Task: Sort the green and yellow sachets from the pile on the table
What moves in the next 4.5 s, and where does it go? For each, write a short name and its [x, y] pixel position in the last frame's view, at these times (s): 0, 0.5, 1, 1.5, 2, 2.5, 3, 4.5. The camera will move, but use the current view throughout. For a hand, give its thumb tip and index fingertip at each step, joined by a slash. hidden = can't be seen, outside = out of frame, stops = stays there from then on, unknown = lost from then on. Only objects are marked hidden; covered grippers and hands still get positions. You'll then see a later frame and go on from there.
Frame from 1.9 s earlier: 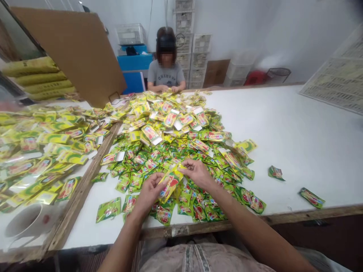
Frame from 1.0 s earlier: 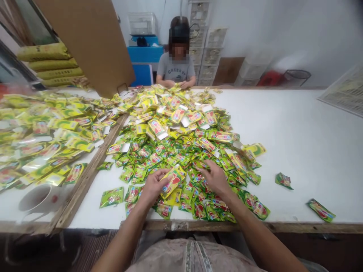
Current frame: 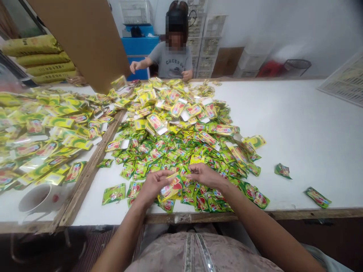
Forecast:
yellow snack box: [171, 187] [173, 181] [175, 179] hidden hidden hidden hidden hidden
yellow sachet: [197, 159] [197, 159] [197, 159] [194, 163] [197, 161] [188, 173] [190, 169] [204, 159]
green sachet: hidden hidden hidden hidden [174, 154] [179, 168] hidden hidden
left hand: [174, 179]/[174, 174] [175, 174]/[174, 169] [181, 183]/[180, 174] unknown
right hand: [182, 175]/[196, 176] [181, 175]/[181, 176] [180, 179]/[177, 169] [195, 161]/[196, 152] [195, 160]/[198, 163] [188, 171]/[189, 168] [189, 167]/[192, 168] [204, 160]/[211, 167]

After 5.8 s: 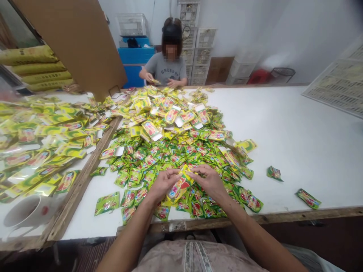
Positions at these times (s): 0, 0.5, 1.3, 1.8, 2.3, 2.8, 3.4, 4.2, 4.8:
yellow snack box: [178, 189] [176, 192] [184, 178] [174, 177] hidden hidden hidden hidden hidden
yellow snack box: [199, 146] [199, 146] [199, 146] [212, 150] [221, 152] [163, 172] [151, 195] [145, 197] [149, 202]
yellow sachet: [169, 197] [169, 197] [169, 197] [169, 197] [169, 197] [169, 197] [181, 179] [159, 176] hidden
green sachet: hidden hidden hidden hidden hidden hidden hidden [177, 189] [169, 180]
left hand: [183, 176]/[185, 174] [183, 180]/[186, 177] [183, 178]/[185, 171] [177, 176]/[175, 170] [126, 151]/[126, 144] [162, 165]/[162, 164] [159, 188]/[159, 184] [151, 186]/[150, 180] [160, 189]/[161, 180]
right hand: [190, 173]/[189, 173] [188, 181]/[193, 184] [183, 181]/[184, 185] [191, 172]/[189, 168] [225, 160]/[225, 154] [172, 180]/[171, 177] [177, 177]/[181, 172] [177, 191]/[178, 184] [172, 177]/[177, 176]

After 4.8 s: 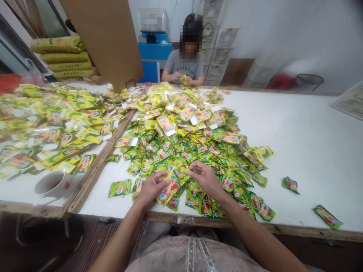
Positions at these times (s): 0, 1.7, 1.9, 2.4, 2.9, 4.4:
yellow snack box: hidden [248, 149] [210, 156] [184, 159] [185, 167] [186, 171]
yellow sachet: hidden hidden hidden [201, 140] [201, 159] hidden
right hand: [185, 171]/[190, 171] [247, 155]/[244, 152] [210, 159]/[206, 160] [203, 147]/[200, 139] [202, 159]/[202, 151] unknown

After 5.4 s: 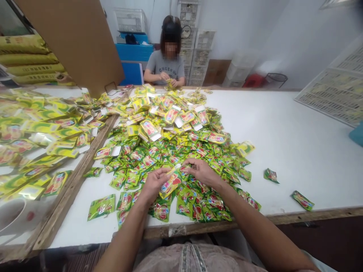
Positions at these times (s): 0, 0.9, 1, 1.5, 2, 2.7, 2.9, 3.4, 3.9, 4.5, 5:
yellow sachet: hidden hidden hidden hidden hidden hidden [182, 140] [185, 155] [185, 155] [185, 159] [186, 162]
green sachet: hidden hidden hidden hidden hidden hidden hidden hidden [180, 185] [170, 171] [172, 172]
left hand: [173, 175]/[173, 171] [175, 177]/[176, 174] [178, 179]/[177, 174] [180, 178]/[179, 175] [177, 178]/[177, 171] [129, 139]/[127, 141] [170, 143]/[167, 152] [175, 155]/[170, 161] [183, 190]/[179, 190] [171, 168]/[167, 168] [170, 169]/[169, 168]
right hand: [183, 169]/[180, 167] [180, 175]/[185, 169] [180, 173]/[187, 170] [179, 182]/[179, 182] [176, 180]/[177, 185] [186, 143]/[179, 139] [188, 145]/[183, 142] [198, 155]/[197, 155] [184, 181]/[184, 182] [188, 163]/[177, 157] [183, 162]/[186, 166]

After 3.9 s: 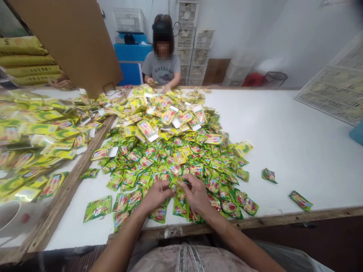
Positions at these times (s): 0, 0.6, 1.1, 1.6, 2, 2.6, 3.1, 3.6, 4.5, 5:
yellow snack box: [147, 131] [147, 131] [147, 131] [147, 131] [147, 131] [152, 143] [165, 171] [169, 177] [167, 185] [164, 179]
yellow sachet: [181, 157] [182, 160] [182, 163] [171, 171] [184, 168] [185, 166] [189, 159] [178, 165] hidden hidden
green sachet: [176, 186] [167, 171] [169, 173] hidden hidden hidden hidden hidden hidden hidden
left hand: [179, 191]/[175, 191] [167, 169]/[164, 169] [167, 169]/[165, 169] unknown
right hand: [180, 182]/[180, 183] [185, 163]/[173, 158] [179, 163]/[183, 167] [170, 171]/[174, 174] [178, 168]/[178, 167] [181, 166]/[181, 167] [184, 159]/[191, 164] [181, 165]/[179, 163] [178, 176]/[178, 177] [165, 177]/[163, 171]

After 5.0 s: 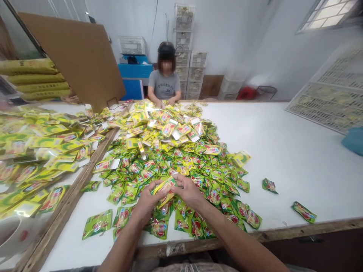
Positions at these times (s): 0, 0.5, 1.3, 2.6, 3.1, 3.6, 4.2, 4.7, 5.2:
yellow snack box: [141, 150] [141, 150] [141, 150] [139, 146] [167, 184] [169, 194] [167, 196] [164, 190] hidden
yellow sachet: [182, 170] [182, 170] [192, 174] [181, 186] [185, 171] [177, 176] [172, 178] hidden hidden
left hand: [168, 189]/[166, 182] [129, 149]/[125, 147] [171, 174]/[166, 175] [143, 150]/[146, 148] [172, 181]/[171, 181] [174, 188]/[174, 182] [173, 187]/[172, 182] [169, 183]/[169, 181] [122, 150]/[119, 150]
right hand: [167, 188]/[165, 182] [190, 167]/[183, 160] [190, 174]/[195, 175] [181, 187]/[181, 184] [181, 171]/[184, 170] [178, 177]/[178, 170] [177, 178]/[180, 183] [165, 184]/[165, 186] [181, 146]/[176, 143]

